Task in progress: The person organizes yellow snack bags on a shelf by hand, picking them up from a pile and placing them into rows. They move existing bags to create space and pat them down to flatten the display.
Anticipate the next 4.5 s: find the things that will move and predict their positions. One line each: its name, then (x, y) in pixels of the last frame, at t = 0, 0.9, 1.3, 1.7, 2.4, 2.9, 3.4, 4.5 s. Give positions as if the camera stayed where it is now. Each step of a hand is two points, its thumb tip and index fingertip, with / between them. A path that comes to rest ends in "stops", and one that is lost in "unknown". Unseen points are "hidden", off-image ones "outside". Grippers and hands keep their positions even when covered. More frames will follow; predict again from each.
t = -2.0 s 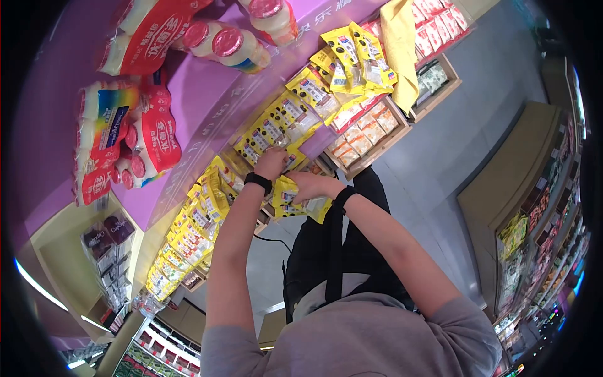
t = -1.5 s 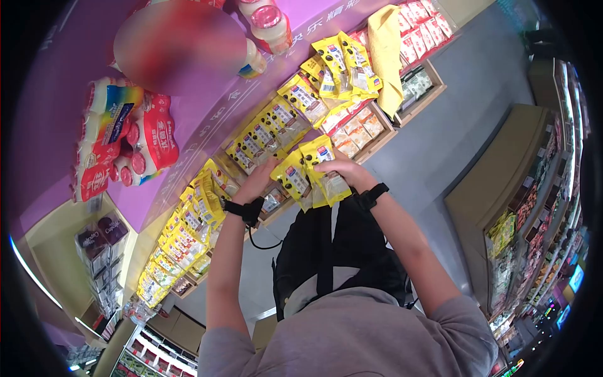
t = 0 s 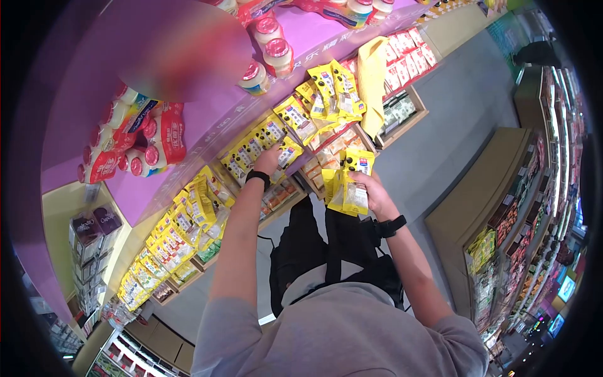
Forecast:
bunch of yellow snack bags: (353, 182) (349, 180) (356, 180) (344, 182) (308, 227) (299, 213) (291, 193) (333, 205)
yellow snack bag: hidden hidden hidden (321, 204) (286, 264) (267, 231) (247, 205) (237, 167)
left hand: (281, 152)/(278, 149) (309, 157)/(290, 150) (304, 153)/(294, 151) (322, 196)/(318, 186) (272, 249)/(294, 239) (269, 227)/(270, 219) (232, 209)/(235, 200) (240, 173)/(225, 163)
right hand: (351, 175)/(349, 165) (344, 175)/(338, 163) (351, 175)/(343, 165) (339, 173)/(326, 168) (300, 232)/(276, 216) (294, 201)/(286, 205) (279, 187)/(278, 188) (328, 200)/(327, 192)

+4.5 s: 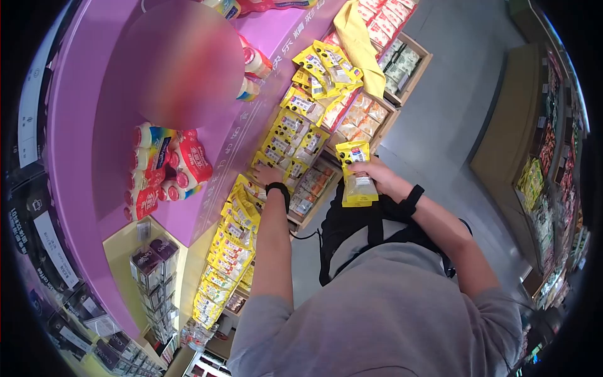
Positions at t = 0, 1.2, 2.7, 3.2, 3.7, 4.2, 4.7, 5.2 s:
bunch of yellow snack bags: (357, 173) (325, 173) (327, 182) (349, 172) (347, 172) (347, 165) (348, 154) (339, 169)
yellow snack bag: hidden (304, 167) (293, 163) (275, 159) (273, 157) hidden hidden hidden
yellow snack bag: hidden hidden hidden hidden hidden (330, 162) (328, 169) (322, 172)
left hand: (271, 171)/(255, 167) (310, 173)/(314, 165) (293, 166)/(298, 161) (277, 159)/(273, 160) (295, 156)/(273, 151) (290, 150)/(271, 146) (321, 166)/(328, 164) (327, 171)/(331, 162)
right hand: (350, 169)/(348, 163) (318, 166)/(311, 160) (318, 184)/(313, 178) (341, 174)/(338, 168) (339, 172)/(338, 167) (339, 158)/(333, 154) (342, 143)/(333, 141) (327, 168)/(323, 166)

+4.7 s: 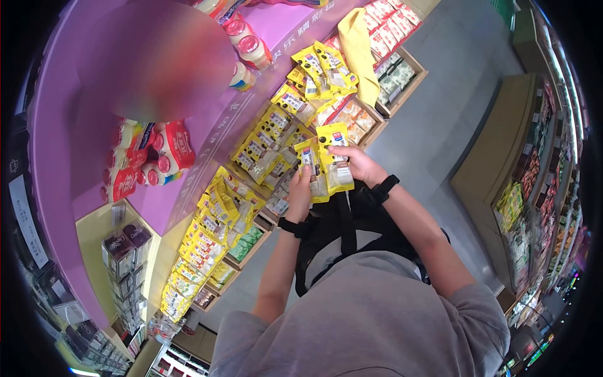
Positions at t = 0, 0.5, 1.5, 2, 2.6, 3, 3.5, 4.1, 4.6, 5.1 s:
bunch of yellow snack bags: (335, 157) (325, 171) (346, 157) (345, 161) (315, 176) (296, 169) (294, 161) (280, 129) (285, 126) (285, 126)
yellow snack bag: (313, 170) (306, 173) (268, 138) (269, 139) hidden hidden hidden hidden hidden hidden
left hand: (307, 167)/(313, 165) (311, 172)/(316, 163) (282, 143)/(259, 130) (288, 148)/(269, 132) (303, 158)/(307, 156) (270, 158)/(279, 155) (279, 157)/(280, 148) (273, 129)/(265, 126) (296, 138)/(278, 122) (294, 148)/(281, 134)
right hand: (331, 145)/(322, 142) (314, 168)/(309, 166) (339, 150)/(336, 147) (338, 154)/(334, 151) (315, 186)/(307, 162) (313, 186)/(306, 177) (313, 179)/(312, 168) (342, 169)/(340, 160) (341, 167)/(338, 161) (329, 143)/(328, 129)

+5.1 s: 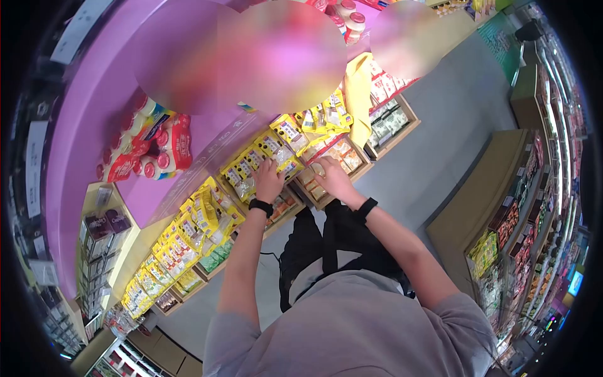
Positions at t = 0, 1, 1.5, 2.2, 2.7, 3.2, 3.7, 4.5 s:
yellow snack bag: (290, 134) (288, 131) (275, 152) (271, 223) (257, 222) (264, 213) (247, 181) (243, 190)
left hand: (283, 173)/(273, 158) (277, 267)/(270, 261) (272, 236)/(265, 227) (268, 233)/(265, 214) (259, 236)/(252, 221) (266, 231)/(265, 225) (258, 232)/(257, 226) (264, 270)/(265, 265)
right hand: (316, 175)/(317, 162) (287, 152)/(287, 125) (277, 164)/(281, 142) (264, 220)/(266, 212) (248, 232)/(246, 212) (255, 210)/(258, 198) (242, 179)/(239, 172) (242, 185)/(247, 183)

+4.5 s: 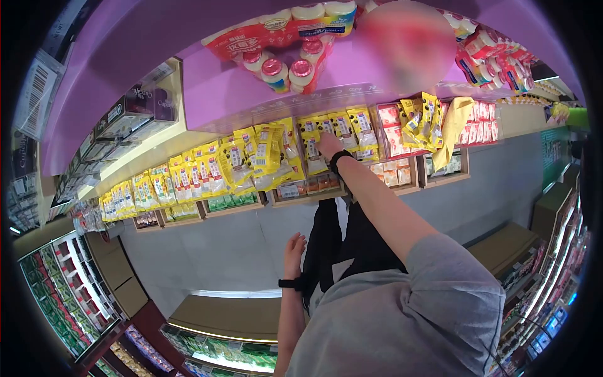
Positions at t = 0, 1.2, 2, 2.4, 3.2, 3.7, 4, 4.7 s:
yellow snack bag: (313, 149) (311, 136) (311, 136) (311, 136) (311, 136) (311, 136) hidden hidden
yellow snack bag: hidden hidden hidden hidden hidden hidden (443, 126) (453, 134)
left hand: (300, 239)/(300, 234) (337, 180)/(330, 155) (335, 184)/(325, 158) (337, 182)/(326, 159) (340, 175)/(332, 154) (331, 169)/(325, 150) (323, 151)/(322, 151) (325, 152)/(321, 150)
right hand: (318, 144)/(322, 144) (345, 164)/(349, 156) (342, 162)/(344, 164) (342, 165)/(343, 166) (332, 170)/(335, 158) (341, 170)/(344, 162) (407, 137)/(421, 130) (460, 151)/(462, 144)

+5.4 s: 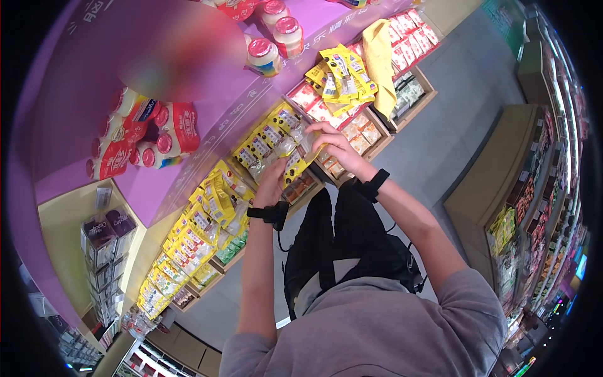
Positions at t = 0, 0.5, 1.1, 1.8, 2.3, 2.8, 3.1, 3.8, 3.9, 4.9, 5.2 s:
yellow snack bag: (301, 162) (290, 186) (290, 172) (297, 147) (301, 147) (297, 147) (303, 147) stops
yellow snack bag: hidden hidden hidden (341, 74) (341, 74) (341, 74) (343, 68) (281, 149) (274, 158) (256, 167) (250, 160)
left hand: (279, 156)/(297, 158) (289, 194)/(281, 179) (291, 170)/(282, 160) (285, 152)/(283, 144) (284, 160)/(282, 151) (290, 160)/(284, 153) (303, 176)/(291, 167) (280, 168)/(278, 161) (278, 168)/(278, 163) (257, 178)/(240, 167) (274, 179)/(257, 162)
right hand: (323, 149)/(315, 151) (303, 197)/(292, 179) (293, 175)/(294, 164) (313, 146)/(312, 132) (296, 167)/(299, 152) (303, 151)/(305, 143) (337, 88)/(355, 70) (291, 169)/(294, 131) (287, 181)/(288, 143) (270, 174)/(271, 166) (265, 170)/(261, 158)

